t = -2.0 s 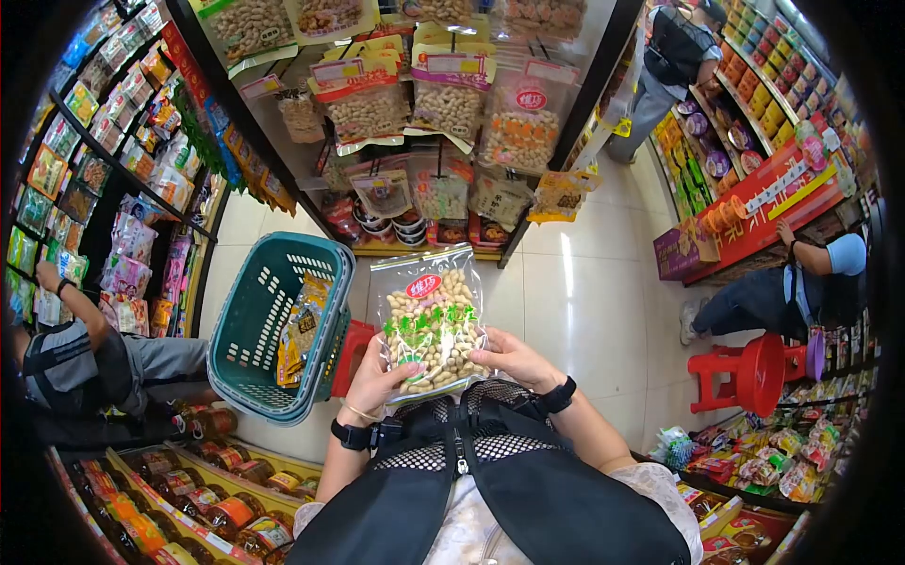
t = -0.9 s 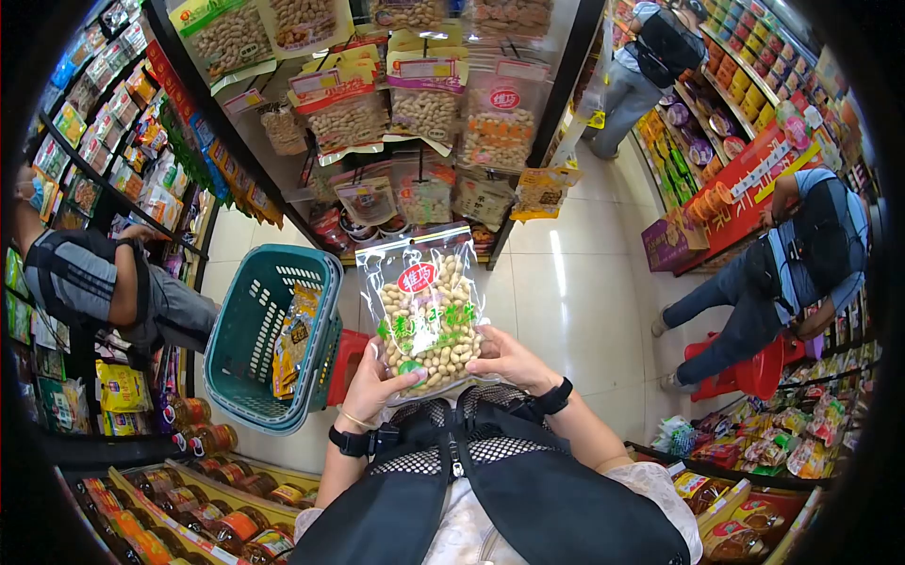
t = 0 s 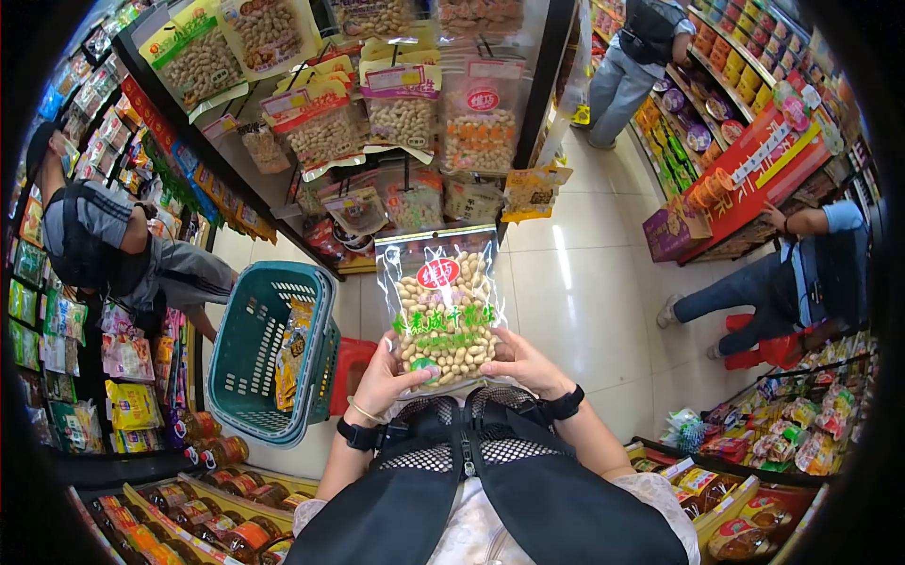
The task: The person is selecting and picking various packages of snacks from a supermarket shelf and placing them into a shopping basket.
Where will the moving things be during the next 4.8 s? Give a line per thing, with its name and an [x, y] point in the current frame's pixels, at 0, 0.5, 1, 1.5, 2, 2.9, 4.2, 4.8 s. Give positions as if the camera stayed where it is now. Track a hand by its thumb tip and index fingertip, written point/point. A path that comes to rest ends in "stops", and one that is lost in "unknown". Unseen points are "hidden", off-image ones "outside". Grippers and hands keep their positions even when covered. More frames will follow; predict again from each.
clear peanut bag with green lettering: [441, 308] [448, 315] [420, 309] [424, 326] [432, 330] [447, 335] [426, 337] [413, 342]
left hand: [432, 369]/[411, 323] [424, 369]/[410, 329] [397, 357]/[387, 322] [400, 361]/[393, 334] [409, 366]/[403, 339] [423, 379]/[413, 344] [402, 380]/[395, 351] [389, 384]/[383, 359]
right hand: [483, 366]/[476, 327] [480, 373]/[477, 332] [452, 357]/[447, 318] [455, 365]/[447, 337] [466, 371]/[455, 340] [482, 385]/[473, 349] [462, 383]/[458, 345] [449, 386]/[447, 347]

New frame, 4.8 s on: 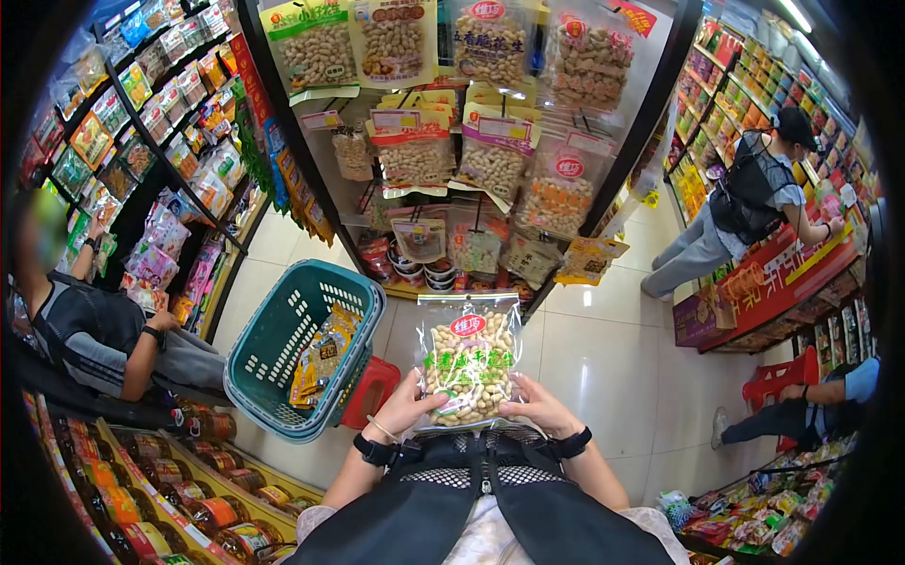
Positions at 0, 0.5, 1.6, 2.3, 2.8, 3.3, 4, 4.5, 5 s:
clear peanut bag with green lettering: [468, 360] [459, 333] [481, 52] [483, 47] [491, 33] stops
yellow peanut packet: [318, 366] [318, 366] [318, 366] [318, 366] [318, 366] [318, 366] [318, 366] [306, 337] [309, 258]
left hand: [446, 392]/[442, 368] [430, 384]/[424, 349] [337, 363]/[323, 345] [336, 361]/[331, 342] [342, 362]/[329, 342] [334, 342]/[324, 342] [328, 356]/[336, 358] [302, 328]/[306, 330] [285, 276]/[293, 263]
right hand: [501, 403]/[500, 370] [493, 385]/[489, 348] [481, 40]/[482, 32] [478, 32]/[478, 28] [498, 36]/[523, 26] [463, 220]/[464, 210] [458, 293]/[461, 287] [449, 293]/[453, 287] [397, 251]/[397, 231]

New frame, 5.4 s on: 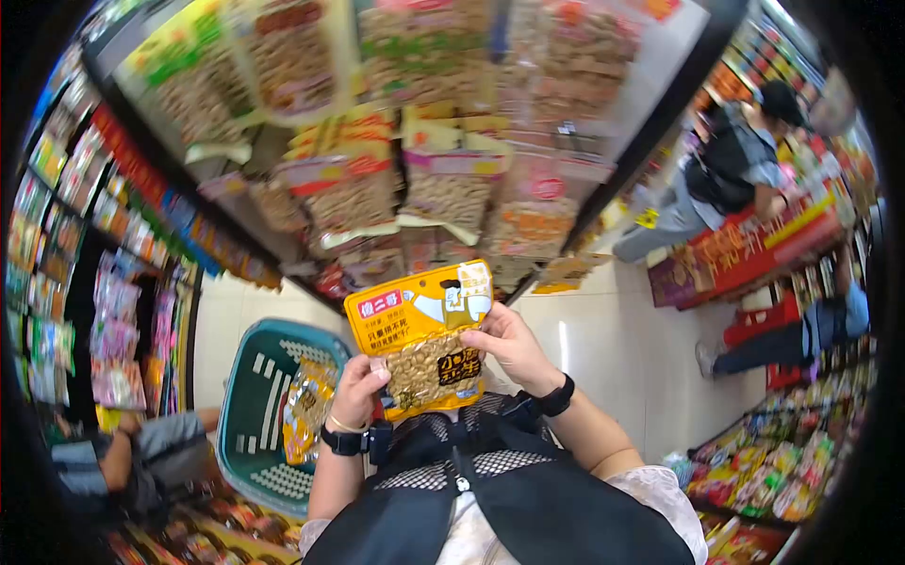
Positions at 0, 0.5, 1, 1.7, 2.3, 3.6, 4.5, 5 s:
yellow peanut packet: [423, 340] [591, 270] [578, 289] [590, 248] [585, 250] [606, 282] [602, 277] [592, 278]
left hand: [384, 372]/[386, 367] [401, 344]/[391, 328] [374, 403]/[333, 379] [367, 404]/[328, 375] [373, 405]/[334, 375] [611, 227]/[607, 212] [622, 241]/[602, 253] [611, 241]/[598, 251]
right hand: [464, 335]/[456, 306] [621, 270]/[624, 255] [601, 289]/[600, 285] [614, 239]/[614, 235] [609, 238]/[609, 236] [625, 269]/[627, 260] [624, 264]/[624, 257] [614, 269]/[616, 263]

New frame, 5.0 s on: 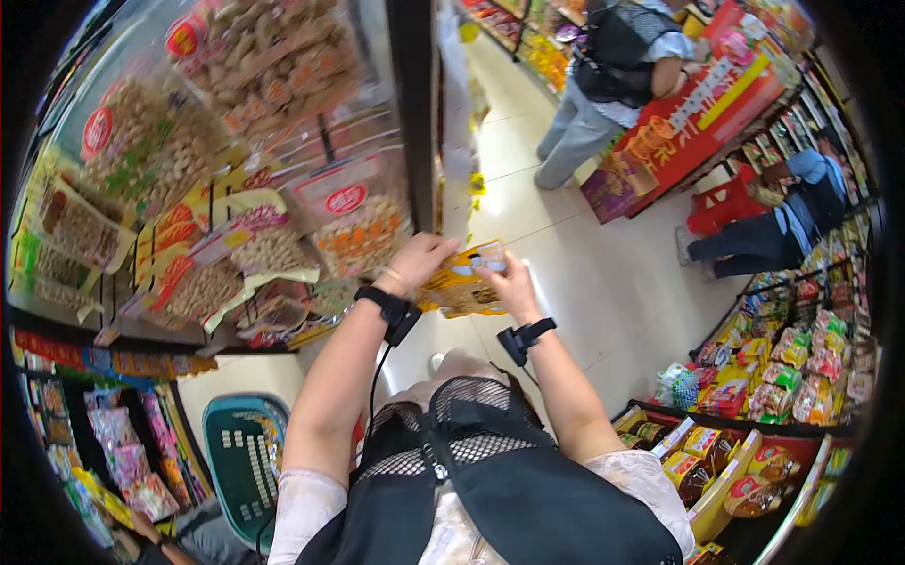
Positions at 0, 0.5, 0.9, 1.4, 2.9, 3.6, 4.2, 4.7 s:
yellow peanut packet: [464, 280] [444, 265] [451, 263] [450, 243] stops
yellow peanut packet: [278, 462] [278, 462] [278, 462] [278, 462] [249, 473] [259, 393] [430, 306] [477, 286]
left hand: [455, 241]/[449, 254] [405, 286]/[401, 264] [275, 423]/[272, 415] [291, 489]/[283, 494] [218, 472]/[217, 473] [240, 429]/[232, 432] [392, 310]/[352, 266] [450, 260]/[446, 260]
right hand: [480, 267]/[484, 255] [469, 263]/[480, 248] [459, 270]/[482, 240] [452, 365]/[460, 333] [418, 410]/[428, 395] [342, 370]/[327, 319] [472, 285]/[463, 264] [517, 256]/[507, 247]

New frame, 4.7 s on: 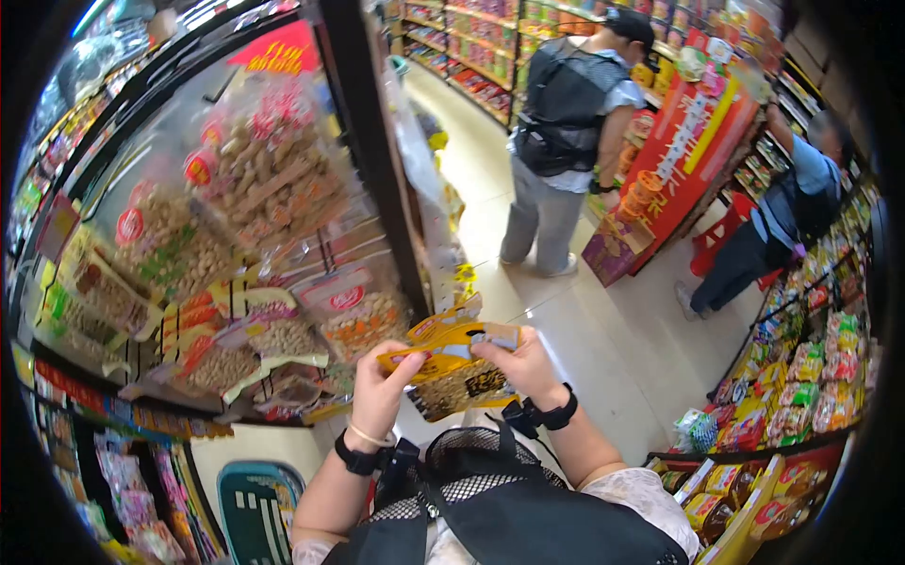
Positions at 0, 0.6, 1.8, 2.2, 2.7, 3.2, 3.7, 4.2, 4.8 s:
yellow peanut packet: [455, 369] [492, 362] [484, 379] [469, 374] [467, 376] [446, 327] [463, 327] stops
left hand: [419, 353]/[418, 353] [420, 290]/[413, 261] [445, 311]/[457, 333] [448, 318]/[459, 338] [444, 320]/[458, 336] [410, 349]/[409, 326] [277, 480]/[277, 474] [304, 552]/[310, 552] [310, 537]/[318, 536]
right hand: [476, 346]/[469, 338] [508, 338]/[501, 330] [502, 356]/[497, 353] [485, 349]/[478, 343] [481, 356]/[476, 349] [486, 356]/[493, 335] [444, 457]/[439, 445] [440, 489]/[445, 486] [444, 504]/[445, 499]

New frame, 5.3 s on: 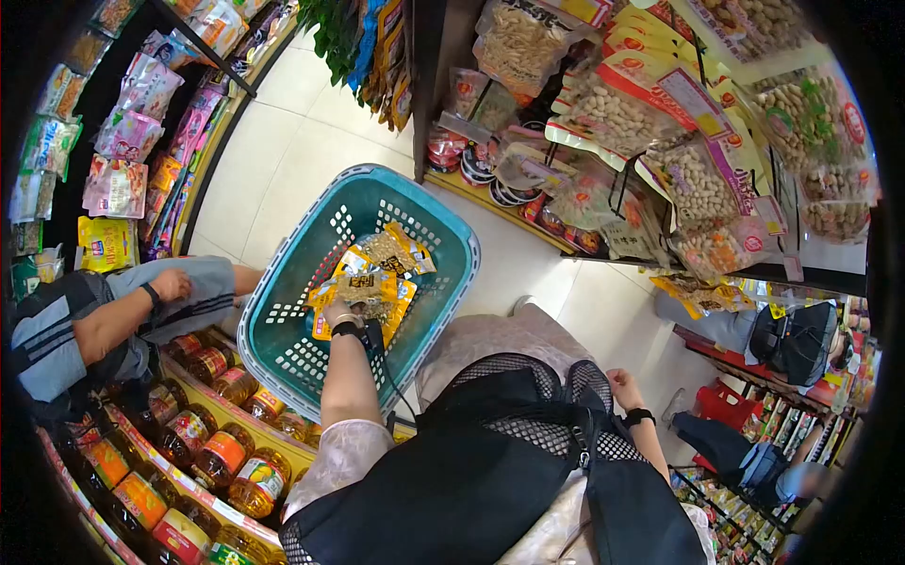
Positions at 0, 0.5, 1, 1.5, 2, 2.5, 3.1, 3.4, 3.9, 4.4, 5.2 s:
yellow peanut packet: [359, 295] [449, 299] [733, 320] [749, 339] [744, 346] [753, 325] [743, 321] [736, 311] [735, 306] [734, 297] [716, 299]
left hand: [337, 289]/[338, 288] [417, 320]/[397, 295] [743, 324]/[750, 297] [766, 341]/[763, 328] [790, 304]/[787, 290] [791, 314]/[783, 311] [787, 315]/[780, 313] [788, 314]/[783, 310] [777, 310]/[779, 300] [776, 306]/[787, 297] [357, 309]/[346, 306]
right hand: [606, 377]/[605, 371] [635, 340]/[634, 331] [763, 329]/[765, 303] [770, 345]/[773, 333] [769, 351]/[771, 344] [778, 334]/[778, 328] [774, 325]/[774, 319] [766, 318]/[765, 312] [765, 312]/[765, 308] [742, 314]/[744, 308] [622, 373]/[627, 363]

